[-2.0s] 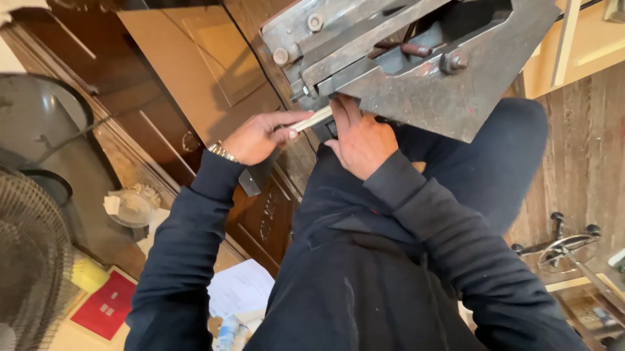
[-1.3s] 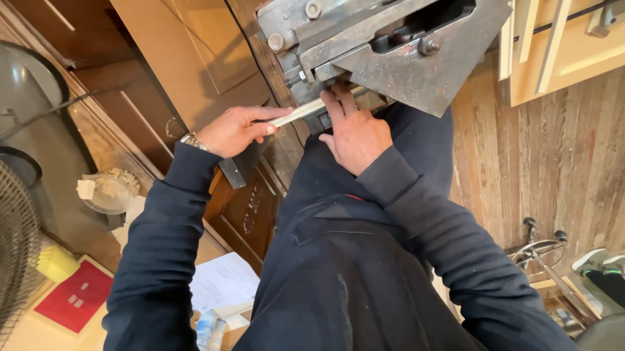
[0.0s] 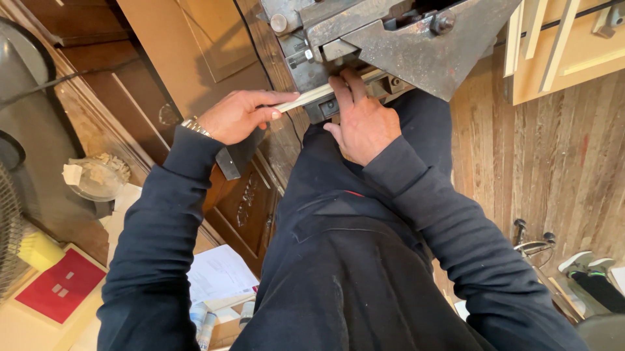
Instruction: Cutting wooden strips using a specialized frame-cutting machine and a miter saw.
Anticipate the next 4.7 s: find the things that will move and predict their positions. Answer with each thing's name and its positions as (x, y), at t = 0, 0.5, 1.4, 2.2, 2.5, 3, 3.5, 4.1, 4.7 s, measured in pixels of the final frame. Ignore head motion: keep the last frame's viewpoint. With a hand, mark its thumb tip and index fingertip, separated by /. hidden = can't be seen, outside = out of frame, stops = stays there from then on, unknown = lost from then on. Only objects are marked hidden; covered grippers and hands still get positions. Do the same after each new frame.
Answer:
pale wooden strip: (316, 96) (319, 93) (276, 144) (481, 223) (554, 226) (482, 129) (591, 105) (580, 134) (600, 64)
pale wooden strip: (314, 92) (317, 90) (272, 128) (464, 207) (485, 189) (572, 20) (588, 26) stops
left hand: (276, 112)/(297, 94) (281, 113)/(298, 94) (237, 157)/(252, 133) (445, 226)/(470, 205) (482, 226)/(509, 204) (455, 189)/(456, 178) (539, 152)/(535, 144) (546, 168)/(545, 160) (508, 160)/(504, 129)
right hand: (327, 130)/(336, 77) (329, 129)/(338, 77) (348, 192)/(353, 178) (483, 224)/(476, 205) (521, 195)/(510, 196) (580, 19)/(585, 17) (542, 132)/(530, 128) (541, 143)/(544, 143) (593, 67)/(587, 81)

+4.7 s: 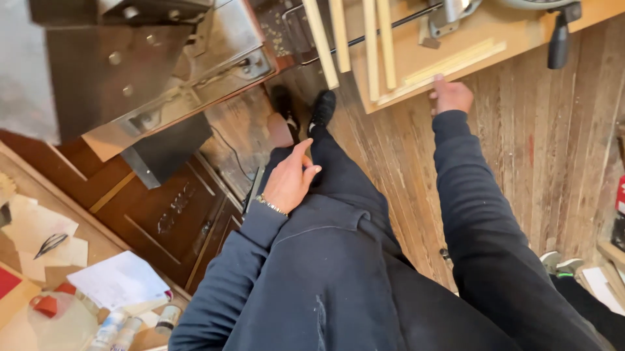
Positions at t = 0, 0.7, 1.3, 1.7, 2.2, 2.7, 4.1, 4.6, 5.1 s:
bundle of wooden strips: (342, 41) (324, 11) (422, 140) outside outside outside outside outside outside
left hand: (316, 168)/(309, 139) (272, 165)/(268, 139) (409, 191)/(408, 187) (580, 227)/(585, 212) outside outside outside outside outside
right hand: (439, 77)/(438, 89) (316, 36)/(346, 20) (408, 151)/(407, 140) (614, 217)/(599, 212) outside outside outside unknown

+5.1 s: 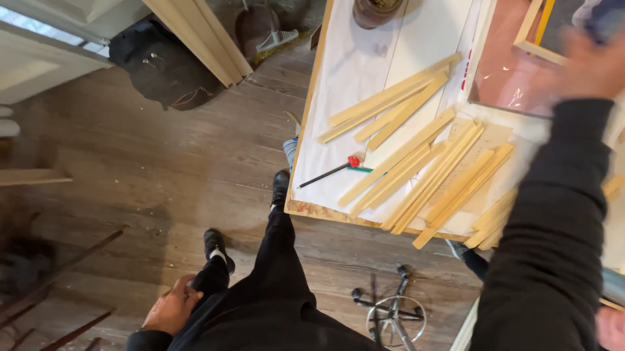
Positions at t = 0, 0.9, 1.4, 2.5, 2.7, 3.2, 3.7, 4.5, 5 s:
left hand: (198, 293)/(190, 276) outside/(143, 343) outside outside outside outside outside outside outside

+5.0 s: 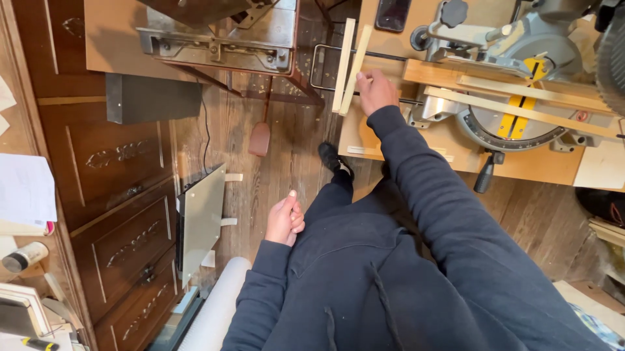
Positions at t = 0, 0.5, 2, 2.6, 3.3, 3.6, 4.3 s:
pale wooden strip: hidden hidden (528, 176) (383, 81) (377, 97) (370, 65) (370, 65)
pale wooden strip: hidden hidden (525, 161) (403, 56) (390, 96) (394, 92) (385, 61)
left hand: (291, 192)/(294, 210) (355, 171)/(352, 190) (451, 184)/(448, 202) (285, 204)/(286, 221) (279, 196)/(280, 208) (286, 188)/(287, 199) (277, 164)/(269, 181)
right hand: (360, 77)/(366, 81) (525, 176)/(518, 186) (522, 197)/(518, 181) (382, 89)/(377, 93) (382, 102)/(381, 106) (391, 103)/(386, 107) (357, 83)/(366, 81)

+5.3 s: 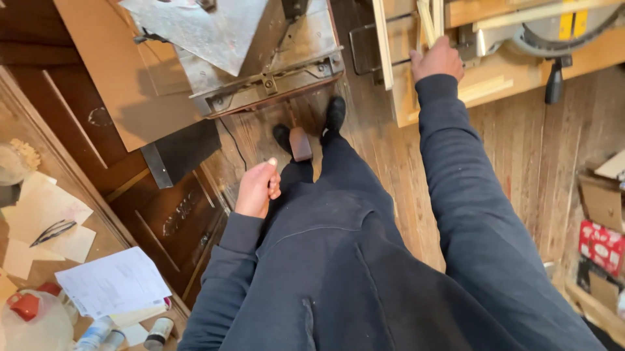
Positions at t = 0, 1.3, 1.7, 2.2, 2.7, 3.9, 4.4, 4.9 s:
pale wooden strip: (465, 98) (465, 98) (465, 98) (465, 98) (465, 98) (492, 133) (345, 130) (353, 135)
pale wooden strip: (427, 23) (446, 27) (440, 54) (404, 48) (397, 45) stops
left hand: (272, 160)/(271, 179) (309, 150)/(317, 154) (317, 148)/(325, 153) (315, 151)/(323, 155) (307, 152)/(313, 152) (317, 150)/(326, 144) (327, 116)/(329, 98) (316, 114)/(318, 106)
right hand: (413, 52)/(437, 51) (436, 39)/(433, 45) (498, 39)/(434, 40) (405, 42)/(412, 40) (489, 72)/(486, 84) (442, 143)/(444, 134) (376, 176)/(372, 181) (417, 52)/(429, 45)

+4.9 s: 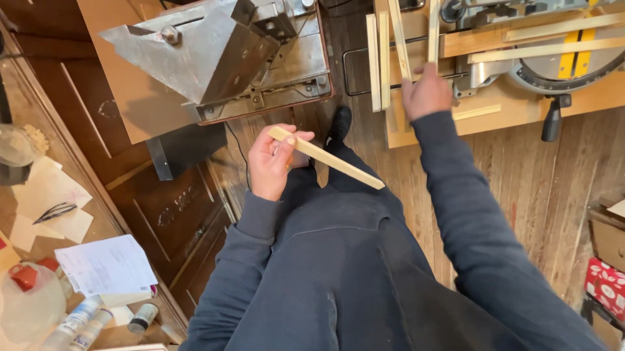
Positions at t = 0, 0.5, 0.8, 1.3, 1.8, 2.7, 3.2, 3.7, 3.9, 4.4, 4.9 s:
pale wooden strip: (327, 158) (309, 178) (278, 208) (220, 272) (176, 331) (190, 312) (181, 270) (165, 341) outside outside outside
pale wooden strip: (400, 47) (414, 71) (411, 119) (289, 204) (261, 232) (254, 227) (221, 197) (261, 206) (278, 211) (250, 253) (257, 254)
left hand: (289, 137)/(292, 129) (278, 144)/(271, 130) (258, 150)/(255, 137) (231, 177)/(233, 164) (216, 202)/(213, 187) (210, 198)/(202, 186) (183, 190)/(168, 168) (240, 241)/(236, 211) (259, 258)/(242, 229) (233, 239)/(233, 235) (243, 237)/(222, 215)
right hand: (402, 80)/(416, 74) (410, 80)/(421, 86) (400, 136)/(392, 135) (288, 210)/(294, 201) (260, 233)/(267, 225) (255, 241)/(270, 220) (244, 220)/(258, 203) (248, 209)/(251, 202) (286, 193)/(278, 198) (269, 255)/(275, 254) (272, 248)/(270, 244)

